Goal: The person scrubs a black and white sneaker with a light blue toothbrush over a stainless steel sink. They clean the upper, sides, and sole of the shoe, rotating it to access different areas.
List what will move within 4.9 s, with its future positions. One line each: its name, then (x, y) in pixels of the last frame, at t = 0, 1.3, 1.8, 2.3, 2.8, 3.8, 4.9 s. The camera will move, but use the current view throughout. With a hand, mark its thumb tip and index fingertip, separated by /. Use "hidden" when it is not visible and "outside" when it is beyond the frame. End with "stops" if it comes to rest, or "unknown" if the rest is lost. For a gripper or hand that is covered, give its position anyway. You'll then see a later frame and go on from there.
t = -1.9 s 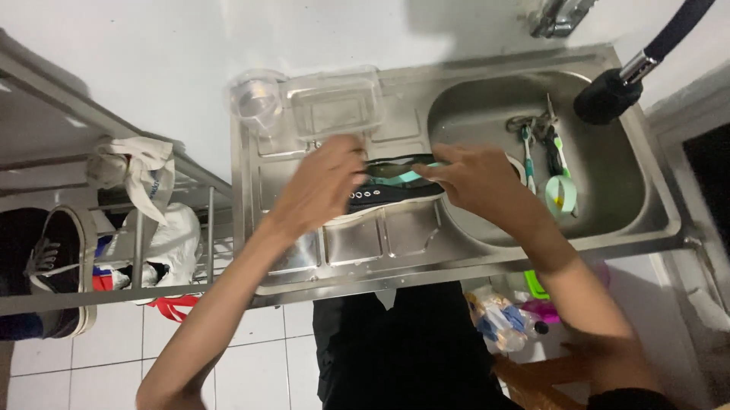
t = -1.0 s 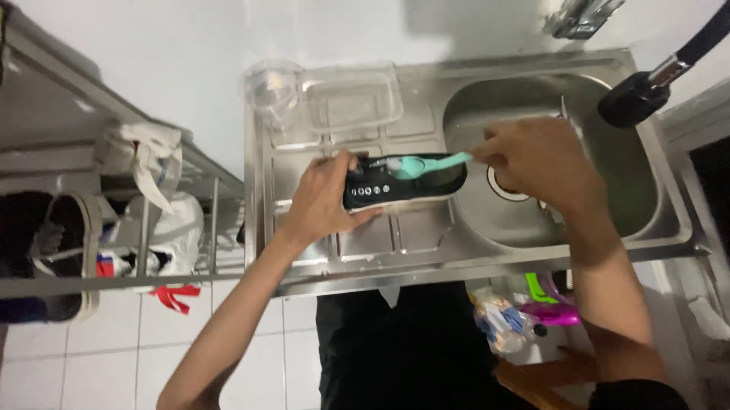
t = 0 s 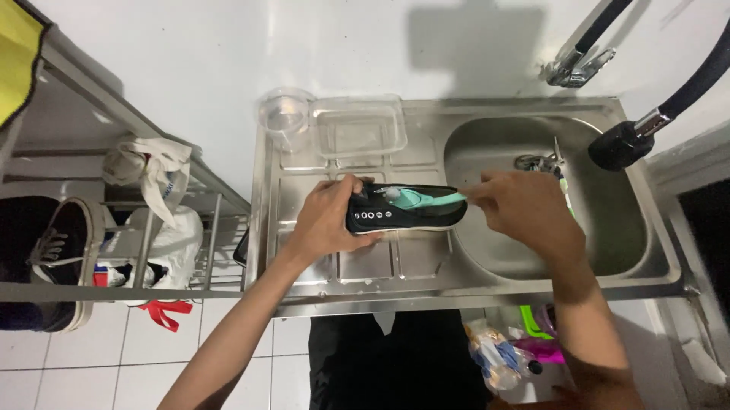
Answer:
long light blue brush: (479, 194) (485, 196) (469, 203) (464, 199) (467, 195) (445, 214) (499, 187)
left hand: (380, 240)/(358, 194) (379, 237)/(359, 196) (378, 238)/(358, 196) (378, 237)/(360, 196) (377, 241)/(388, 180) (398, 237)/(413, 207) (405, 220)/(380, 193)
right hand: (478, 204)/(470, 209) (473, 193)/(477, 206) (452, 206)/(450, 210) (450, 205)/(460, 215) (444, 196)/(448, 209) (416, 220)/(414, 224) (485, 182)/(485, 189)

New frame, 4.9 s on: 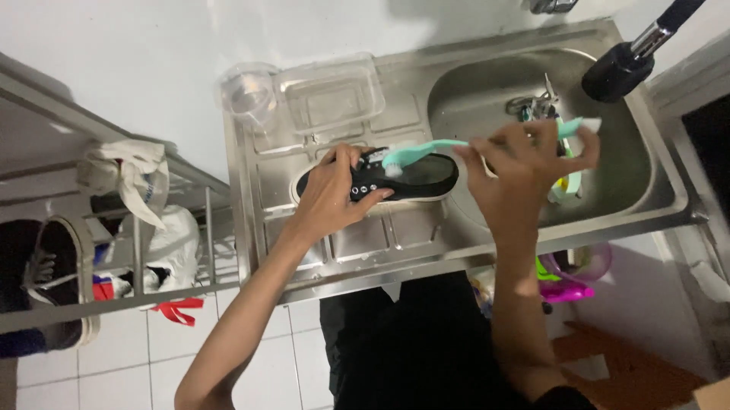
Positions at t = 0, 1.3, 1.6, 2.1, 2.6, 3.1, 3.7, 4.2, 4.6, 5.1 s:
black sneaker with white sole: (379, 182) (369, 181) (373, 182) (373, 184) (374, 182) (379, 179) (380, 183) (376, 189) (366, 197) (379, 191)
long light blue brush: (488, 141) (446, 154) (465, 150) (477, 153) (471, 150) (486, 151) (504, 147) (477, 126) (420, 133) (433, 118)
left hand: (391, 192)/(360, 167) (385, 188)/(362, 166) (384, 192)/(360, 164) (389, 191)/(359, 172) (387, 192)/(360, 168) (388, 195)/(361, 170) (381, 159)/(411, 152) (365, 176)/(406, 157) (365, 181)/(372, 188) (365, 179)/(375, 176)
right hand: (472, 137)/(473, 146) (424, 151)/(414, 161) (424, 146)/(424, 158) (462, 151)/(447, 153) (446, 142)/(438, 159) (469, 162)/(454, 158) (492, 156)/(472, 153) (467, 146)/(479, 172) (405, 137)/(411, 170) (449, 130)/(449, 163)

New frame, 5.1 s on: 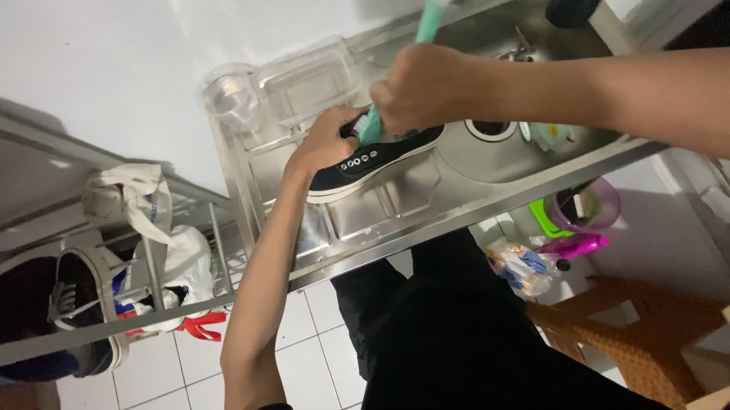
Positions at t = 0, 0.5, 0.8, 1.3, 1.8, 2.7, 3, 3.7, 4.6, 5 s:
black sneaker with white sole: (367, 155) (370, 156) (368, 153) (365, 154) (370, 157) (361, 147) (353, 146) (351, 157) (340, 139) (345, 145)
long light blue brush: (405, 68) (410, 65) (430, 61) (443, 68) (429, 73) (410, 39) (371, 47) (471, 95) (437, 151) (450, 144)
left hand: (352, 146)/(360, 141) (353, 145)/(382, 125) (350, 146)/(387, 126) (352, 143)/(387, 120) (353, 146)/(381, 133) (336, 150)/(373, 113) (330, 160)/(360, 114) (338, 203)/(312, 144) (321, 197)/(308, 153) (320, 206)/(315, 159)
right hand: (423, 79)/(428, 110) (415, 78)/(440, 103) (428, 96)/(428, 110) (438, 101)/(437, 123) (423, 120)/(423, 128) (393, 49)/(410, 45) (353, 54)/(343, 44) (468, 93)/(450, 90) (436, 162)/(430, 166) (444, 162)/(424, 140)

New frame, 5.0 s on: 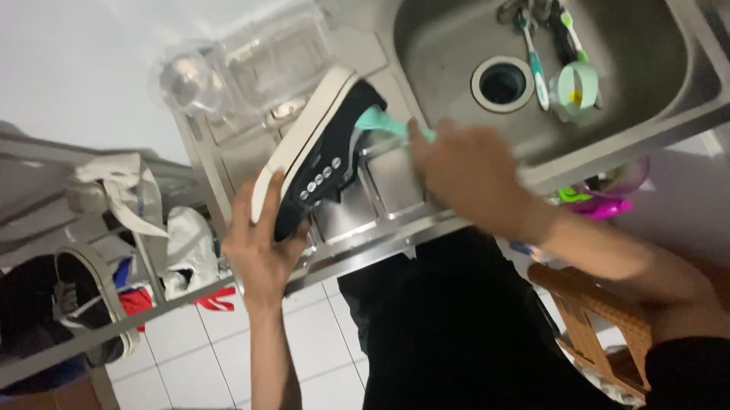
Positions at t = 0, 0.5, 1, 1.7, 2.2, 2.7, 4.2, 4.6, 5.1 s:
black sneaker with white sole: (319, 150) (316, 153) (303, 158) (313, 160) (318, 145) (331, 137) (323, 148) stops
long light blue brush: (443, 142) (435, 164) (439, 151) (437, 150) (439, 149) (439, 155) (417, 146) (406, 149) (427, 114)
left hand: (298, 217)/(282, 176) (298, 234)/(283, 151) (302, 219)/(255, 158) (284, 213)/(253, 181) (287, 202)/(259, 160) (301, 203)/(283, 160) (296, 207)/(274, 166) (299, 207)/(277, 164) (291, 205)/(271, 163)
right hand: (436, 165)/(412, 138) (429, 172)/(418, 167) (422, 162)/(412, 128) (433, 167)/(412, 142) (429, 159)/(429, 160) (430, 170)/(443, 176) (401, 159)/(418, 145) (377, 165)/(401, 150) (406, 145)/(412, 131)

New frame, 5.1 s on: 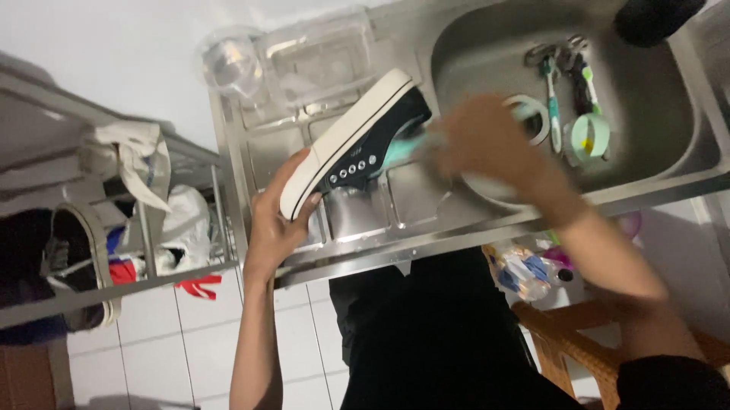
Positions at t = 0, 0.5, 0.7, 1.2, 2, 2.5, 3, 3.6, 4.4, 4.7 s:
black sneaker with white sole: (356, 143) (359, 137) (363, 139) (340, 153) (379, 85) (378, 108) (296, 154) (336, 167) (346, 160) (336, 163)
long light blue brush: (456, 132) (488, 127) (479, 138) (461, 168) (437, 196) (427, 184) (383, 199) (384, 199) (390, 202) (395, 188)
left hand: (316, 193)/(307, 149) (318, 193)/(309, 148) (318, 197)/(314, 154) (309, 187)/(264, 136) (398, 24)/outside (344, 112)/(348, 38) (158, 152)/(187, 120) (262, 148)/(269, 132) (311, 151)/(312, 161) (260, 147)/(271, 159)
right hand: (431, 157)/(438, 146) (453, 133)/(472, 127) (472, 146)/(472, 123) (455, 177)/(445, 152) (439, 196)/(414, 171) (415, 186)/(386, 182) (382, 201)/(351, 195) (383, 201)/(377, 202) (390, 195)/(371, 184) (392, 189)/(376, 183)

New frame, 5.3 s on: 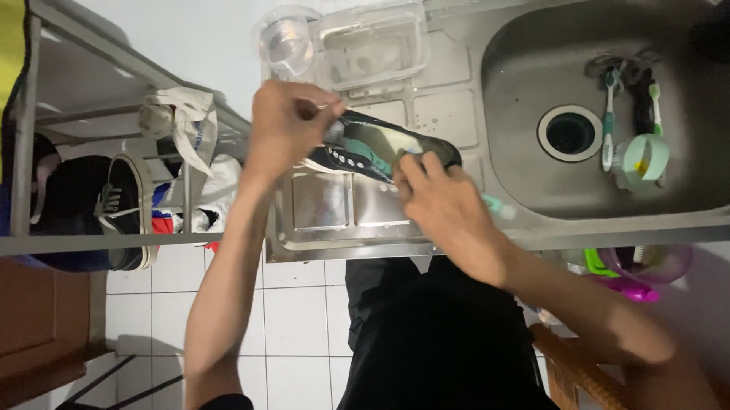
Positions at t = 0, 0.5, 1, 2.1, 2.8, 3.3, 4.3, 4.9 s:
black sneaker with white sole: (371, 146) (405, 159) (400, 160) (399, 158) (401, 148) (395, 148) (401, 148) (405, 147)
long light blue brush: (424, 180) (497, 144) (494, 137) (443, 196) (447, 192) (432, 194) (482, 173) (477, 178)
left hand: (345, 111)/(346, 100) (383, 175)/(386, 164) (387, 217)/(365, 151) (347, 161)/(374, 127) (344, 150)/(376, 114) (348, 146)/(369, 113) (369, 172)/(372, 115) (352, 162)/(377, 114)
right hand: (425, 188)/(410, 185) (503, 159)/(460, 135) (473, 154)/(474, 130) (442, 201)/(441, 202) (427, 187)/(416, 193) (439, 200)/(388, 169) (510, 176)/(467, 155) (526, 171)/(463, 172)

